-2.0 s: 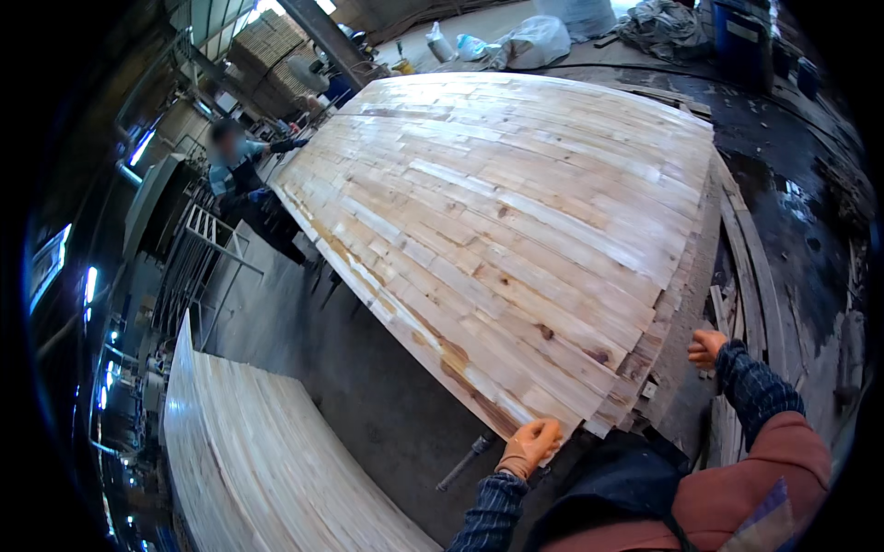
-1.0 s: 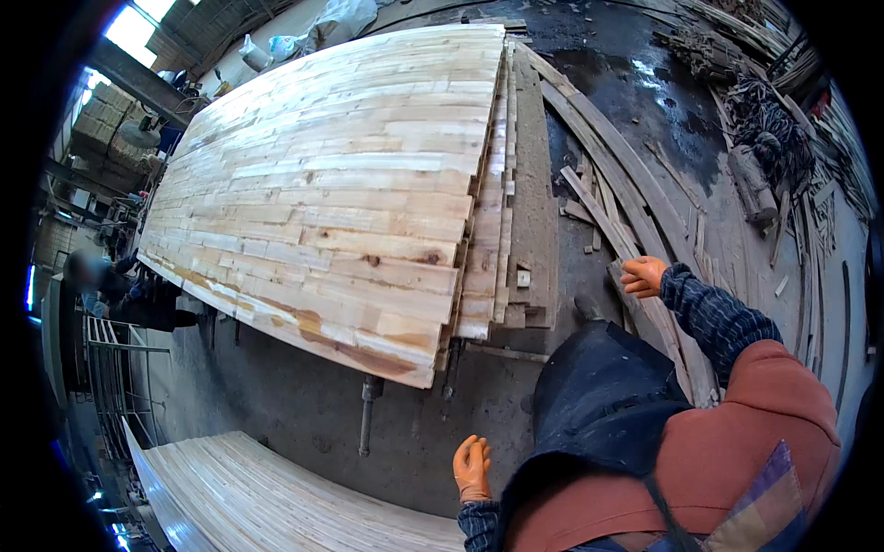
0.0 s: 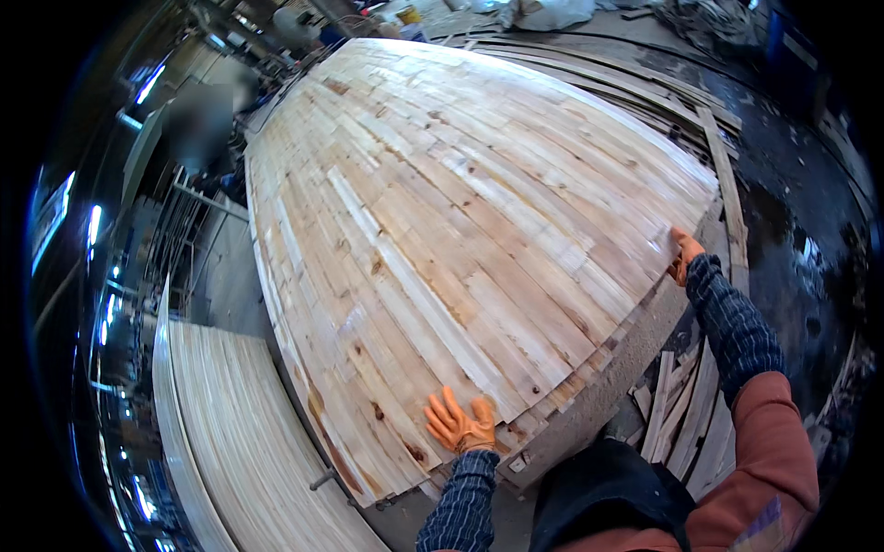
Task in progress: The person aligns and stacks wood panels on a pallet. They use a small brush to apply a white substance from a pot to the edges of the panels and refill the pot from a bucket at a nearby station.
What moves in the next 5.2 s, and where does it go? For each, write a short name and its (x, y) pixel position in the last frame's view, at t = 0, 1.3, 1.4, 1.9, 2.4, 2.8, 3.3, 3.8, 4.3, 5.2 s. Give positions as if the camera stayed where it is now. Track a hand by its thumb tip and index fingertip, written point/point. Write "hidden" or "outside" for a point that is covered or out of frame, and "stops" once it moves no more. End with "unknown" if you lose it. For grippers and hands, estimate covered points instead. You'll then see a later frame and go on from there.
large wood strip panel: (435, 221) (426, 222) (402, 232) (416, 198) (423, 202) (429, 200) (462, 189) (447, 204) (456, 209) (422, 208)
left hand: (479, 402)/(446, 390) (450, 447)/(449, 451) (446, 450)/(459, 442) (444, 424)/(458, 417) (453, 428)/(473, 423) (449, 425)/(467, 418) (444, 429)/(467, 421) (448, 434)/(464, 426) (451, 428)/(464, 421) (457, 425)/(482, 422)
right hand: (674, 226)/(669, 236) (655, 252)/(651, 258) (633, 258)/(626, 269) (635, 251)/(626, 264) (643, 250)/(638, 276) (641, 252)/(637, 279) (693, 173)/(706, 159) (692, 154)/(704, 165) (711, 155)/(713, 165) (686, 176)/(688, 160)

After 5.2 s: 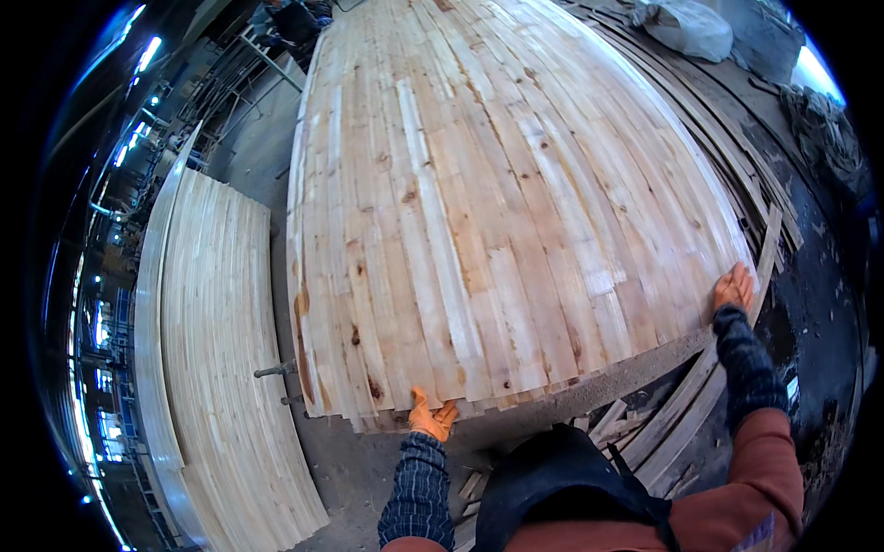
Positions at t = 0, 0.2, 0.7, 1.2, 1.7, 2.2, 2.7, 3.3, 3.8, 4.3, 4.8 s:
large wood strip panel: (477, 172) (468, 182) (468, 132) stops
left hand: (416, 386)/(438, 391) (429, 389)/(450, 396) (396, 510)/(404, 507) (408, 529)/(417, 524) (351, 503)/(359, 499) (343, 527)/(351, 520) (298, 488)/(305, 484) (246, 367)/(253, 368) (250, 283)/(252, 284) (242, 210)/(249, 213) (246, 207)/(248, 210)
right hand: (729, 275)/(739, 262) (651, 314)/(661, 290) (433, 407)/(438, 369) (434, 411)/(435, 367) (433, 399)/(442, 361) (352, 403)/(355, 376) (321, 404)/(335, 385) (288, 318)/(296, 309) (258, 278)/(271, 276) (266, 185)/(276, 182) (263, 134)/(273, 133)

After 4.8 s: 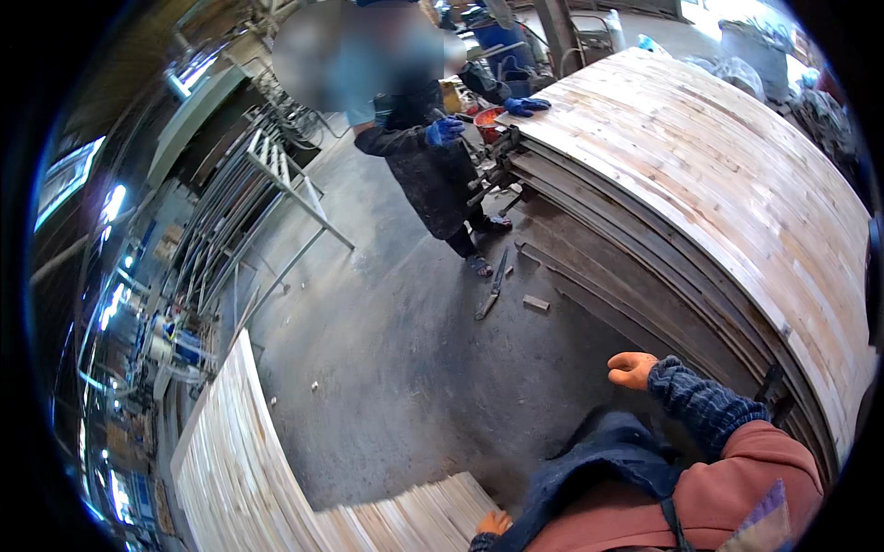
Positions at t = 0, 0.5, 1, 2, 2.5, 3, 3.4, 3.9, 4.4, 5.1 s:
red pot with black handle: (489, 124) (489, 124) (489, 124) (489, 124) (489, 124) (481, 119) (454, 93) (340, 219) (281, 356) (244, 424)
small wooden brush: hidden hidden hidden hidden (493, 145) (497, 106) (483, 109) (374, 234) hidden hidden
left hand: (501, 509)/(505, 509) (449, 297)/(451, 300) (443, 107)/(445, 98) (480, 129)/(476, 124) (470, 129)/(470, 125) (482, 149)/(479, 152) (457, 137)/(451, 141) (371, 265)/(362, 271) (323, 363)/(327, 365) (298, 414)/(300, 414)
right hand: (617, 371)/(617, 360) (640, 225)/(648, 214) (612, 197)/(626, 169) (626, 210)/(626, 167) (627, 211)/(629, 169) (626, 210)/(627, 167) (623, 198)/(627, 164) (499, 229)/(486, 210) (361, 268)/(359, 262) (253, 372)/(252, 378)

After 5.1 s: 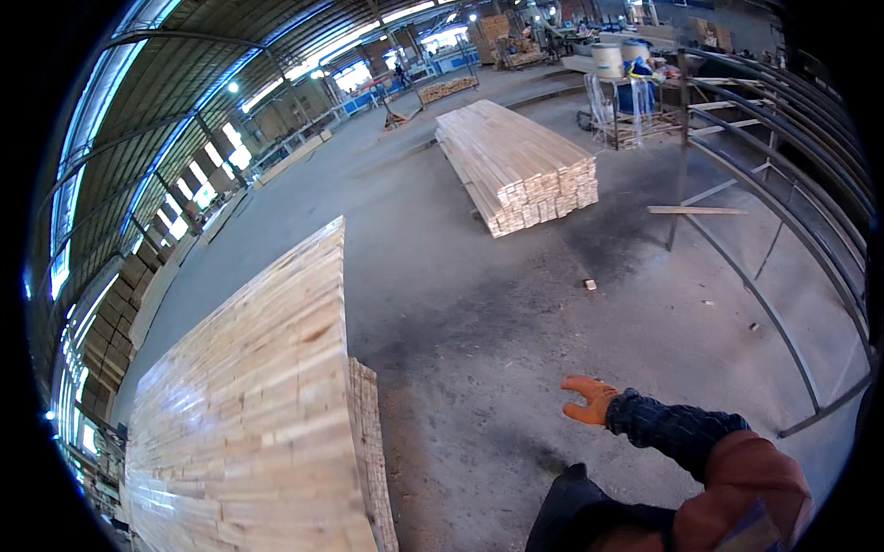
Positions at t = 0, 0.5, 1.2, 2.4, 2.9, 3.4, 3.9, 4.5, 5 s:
red pot with black handle: (430, 440) (417, 335) (379, 248) (345, 165) (343, 168) (345, 159) stops
left hand: (473, 505)/(474, 508) (445, 315)/(446, 319) (399, 239)/(401, 240) (363, 168)/(361, 174) (360, 174)/(357, 177) (356, 171)/(354, 174) (353, 174)/(350, 178) (346, 180)/(345, 183) (343, 179)/(341, 178)
right hand: (571, 415)/(569, 389) (635, 327)/(648, 331) (493, 211)/(496, 214) (449, 163)/(450, 163) (364, 157)/(363, 157) (358, 153)/(360, 154) (350, 155)/(351, 154) stops

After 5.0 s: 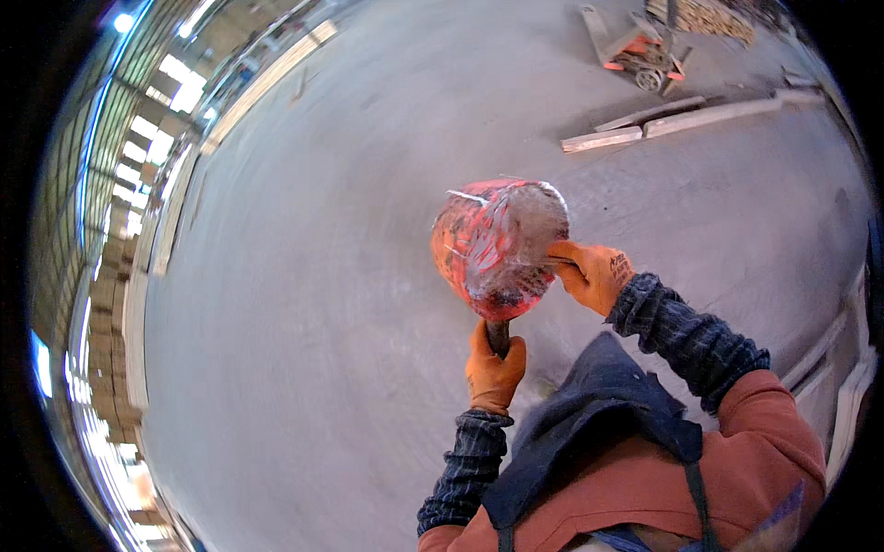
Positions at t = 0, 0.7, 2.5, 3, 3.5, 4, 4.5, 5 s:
red pot with black handle: (500, 248) (505, 242) (497, 3) outside outside outside outside outside
small wooden brush: (543, 261) (505, 262) (503, 9) hidden hidden hidden hidden outside
left hand: (513, 340)/(489, 319) (492, 344)/(473, 313) (492, 20)/(490, 26) outside outside outside outside outside
right hand: (564, 267)/(559, 257) (517, 264)/(523, 284) (512, 17)/(511, 11) (615, 79)/(615, 84) outside (621, 19)/(623, 21) outside outside

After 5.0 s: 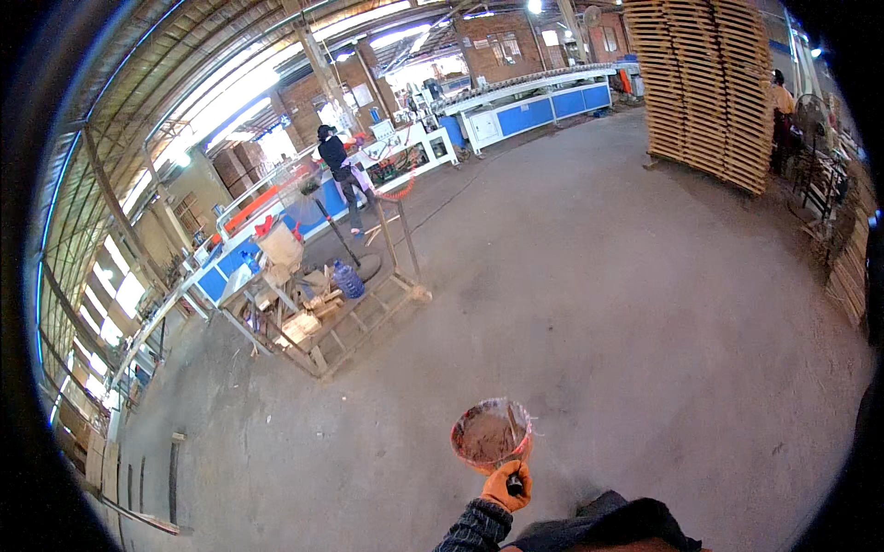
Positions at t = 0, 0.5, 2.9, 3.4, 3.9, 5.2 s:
red pot with black handle: (493, 435) (515, 280) (588, 97) (605, 87) (630, 80) (674, 76)
small wooden brush: (512, 422) (524, 269) hidden hidden (634, 80) (676, 77)
left hand: (514, 462)/(518, 466) (535, 291)/(534, 294) (590, 98)/(589, 98) (608, 90)/(608, 91) (631, 82)/(630, 84) (671, 78)/(670, 80)
right hand: (678, 501)/(679, 507) (670, 314)/(674, 318) (637, 138)/(638, 140) (640, 111)/(639, 112) (654, 105)/(654, 106) (678, 78)/(678, 78)

